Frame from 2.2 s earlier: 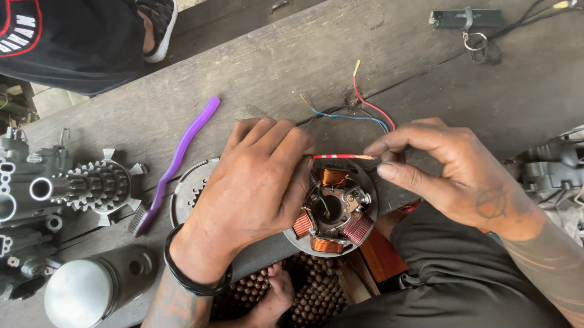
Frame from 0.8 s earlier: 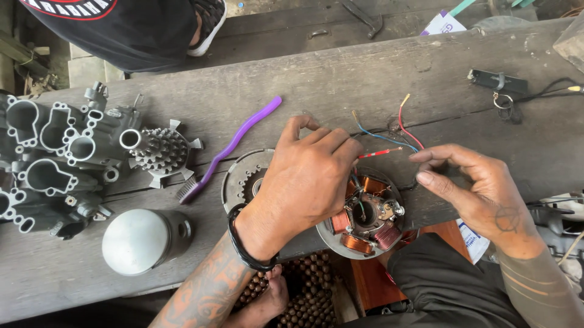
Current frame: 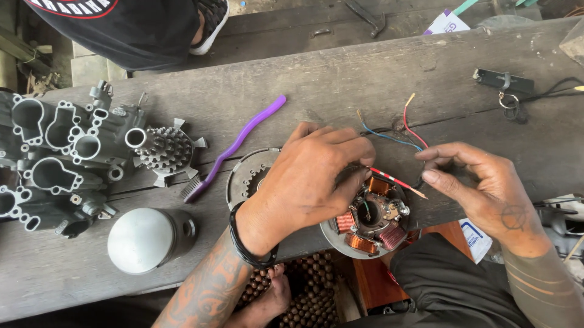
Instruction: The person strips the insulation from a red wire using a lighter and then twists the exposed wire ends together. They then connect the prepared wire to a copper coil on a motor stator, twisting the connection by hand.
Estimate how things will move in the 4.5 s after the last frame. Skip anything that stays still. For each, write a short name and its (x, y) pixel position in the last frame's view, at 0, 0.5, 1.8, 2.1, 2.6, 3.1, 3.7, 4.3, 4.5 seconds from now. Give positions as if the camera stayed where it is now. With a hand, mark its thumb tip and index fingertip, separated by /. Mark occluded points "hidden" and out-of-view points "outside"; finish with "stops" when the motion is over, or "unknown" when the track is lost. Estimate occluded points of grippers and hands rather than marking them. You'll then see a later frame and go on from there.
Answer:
red wire with white bands: (394, 179) (396, 174) (403, 173) (394, 183) (406, 172) (405, 166) (403, 174) (391, 171) (391, 172)
left hand: (357, 176)/(364, 166) (356, 174)/(365, 165) (373, 173)/(387, 163) (377, 185)/(394, 172) (370, 178)/(399, 164) (375, 170)/(395, 158) (376, 177)/(393, 167) (362, 172)/(379, 164) (358, 174)/(377, 164)
right hand: (429, 181)/(421, 159) (433, 179)/(424, 159) (400, 200)/(400, 198) (404, 198)/(401, 191) (409, 201)/(408, 192) (408, 200)/(408, 191) (408, 201)/(407, 194) (409, 199)/(410, 194) (401, 204)/(410, 194)

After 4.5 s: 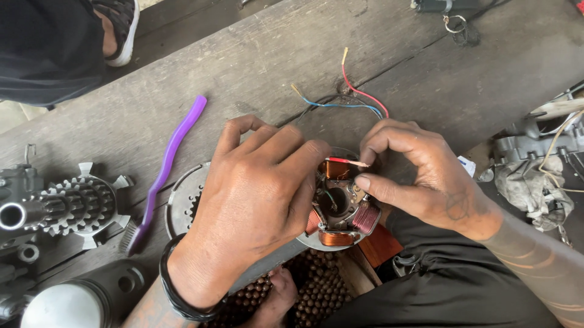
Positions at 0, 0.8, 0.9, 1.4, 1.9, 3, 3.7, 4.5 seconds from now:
red wire with white bands: (339, 159) (328, 153) (331, 152) (341, 142) (338, 140) (344, 137) (333, 131) (330, 143)
left hand: (304, 173)/(321, 155) (278, 160)/(309, 130) (284, 161)/(304, 137) (316, 166)/(322, 159) (317, 167)/(323, 161) (318, 166)/(313, 151) (315, 160)/(316, 151) (316, 178)/(333, 130)
right hand: (363, 186)/(369, 172) (359, 164)/(356, 156) (361, 163)/(359, 154) (364, 139)/(365, 126) (349, 151)/(344, 92) (334, 155)/(339, 145) (331, 154)/(336, 146) (335, 159)/(334, 149)

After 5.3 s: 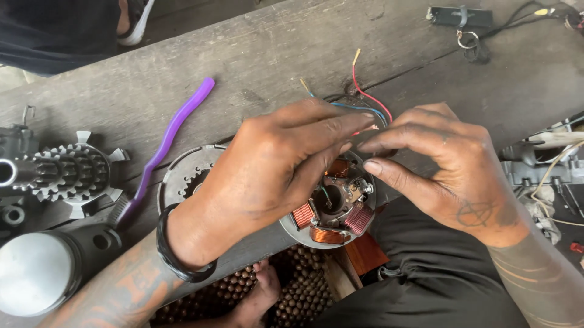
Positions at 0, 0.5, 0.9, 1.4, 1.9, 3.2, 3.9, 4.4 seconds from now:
red wire with white bands: (356, 134) (354, 128) (353, 124) (351, 119) (350, 128) (365, 159) (364, 161) (361, 163)
left hand: (329, 152)/(367, 122) (339, 160)/(371, 131) (341, 166)/(372, 139) (338, 139)/(357, 118) (330, 145)/(360, 122) (341, 167)/(365, 161) (343, 168)/(363, 162) (342, 169)/(359, 164)
right hand: (371, 169)/(368, 151) (392, 172)/(385, 148) (380, 180)/(376, 162) (380, 176)/(378, 170) (381, 177)/(379, 172) (388, 182)/(381, 175) (389, 182)/(386, 174) (386, 180)/(381, 178)

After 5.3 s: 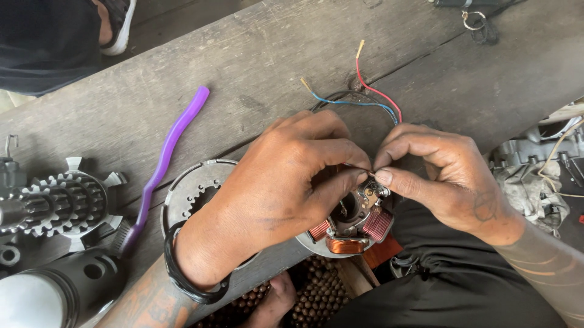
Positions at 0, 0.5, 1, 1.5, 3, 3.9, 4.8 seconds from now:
red wire with white bands: (370, 172) (365, 164) (360, 152) (356, 148) (339, 131) (351, 136) (377, 162)
left hand: (353, 183)/(361, 178) (347, 168)/(356, 163) (341, 158)/(353, 152) (339, 157)/(346, 150) (328, 140)/(337, 133) (337, 146)/(346, 125) (342, 197)/(351, 180)
right hand: (385, 181)/(382, 177) (384, 182)/(381, 178) (370, 184)/(367, 175) (374, 171)/(379, 169) (361, 199)/(362, 182) (374, 204)/(364, 172) (369, 179)/(359, 170)

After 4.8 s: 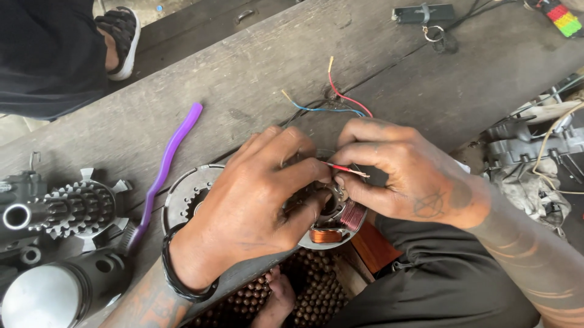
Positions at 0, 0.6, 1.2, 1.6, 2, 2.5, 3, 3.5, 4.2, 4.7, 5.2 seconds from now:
left hand: (318, 200)/(324, 183) (311, 203)/(318, 191) (317, 204)/(320, 186) (317, 208)/(326, 184) (308, 206)/(313, 201) (309, 199)/(316, 194) (312, 208)/(325, 198) (314, 206)/(323, 189) (318, 202)/(323, 192) (318, 179)/(336, 134) (317, 170)/(321, 155)
right hand: (345, 182)/(336, 174) (346, 174)/(340, 169) (350, 172)/(346, 169) (345, 175)/(342, 162) (347, 180)/(348, 164) (351, 179)/(347, 161) (349, 180)/(342, 168) (350, 189)/(345, 168) (355, 178)/(347, 167) (355, 180)/(346, 159) (358, 176)/(347, 164)

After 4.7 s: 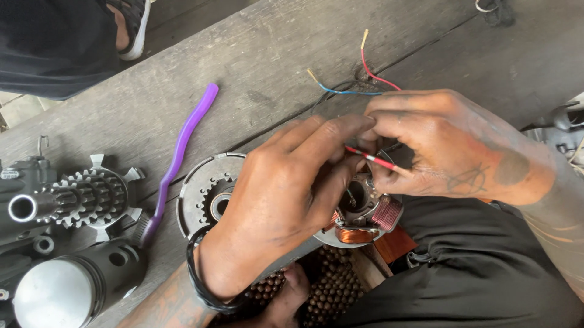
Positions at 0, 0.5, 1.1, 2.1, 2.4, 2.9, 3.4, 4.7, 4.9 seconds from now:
red wire with white bands: (376, 159) (376, 145) (365, 143) (361, 141) (362, 140) (362, 140) (364, 144) (359, 140) (360, 141)
left hand: (345, 168)/(370, 119) (344, 159)/(349, 142) (342, 156)/(349, 144) (342, 157)/(342, 144) (340, 154)/(341, 146) (342, 155)/(343, 143) (344, 157)/(346, 147) (340, 161)/(348, 137) (340, 161)/(348, 140)
right hand: (382, 171)/(374, 148) (386, 167)/(375, 153) (381, 174)/(382, 152) (393, 160)/(370, 155) (392, 173)/(365, 168) (376, 162)/(375, 153) (381, 153)/(377, 144) (390, 166)/(372, 144) (386, 172)/(376, 151)

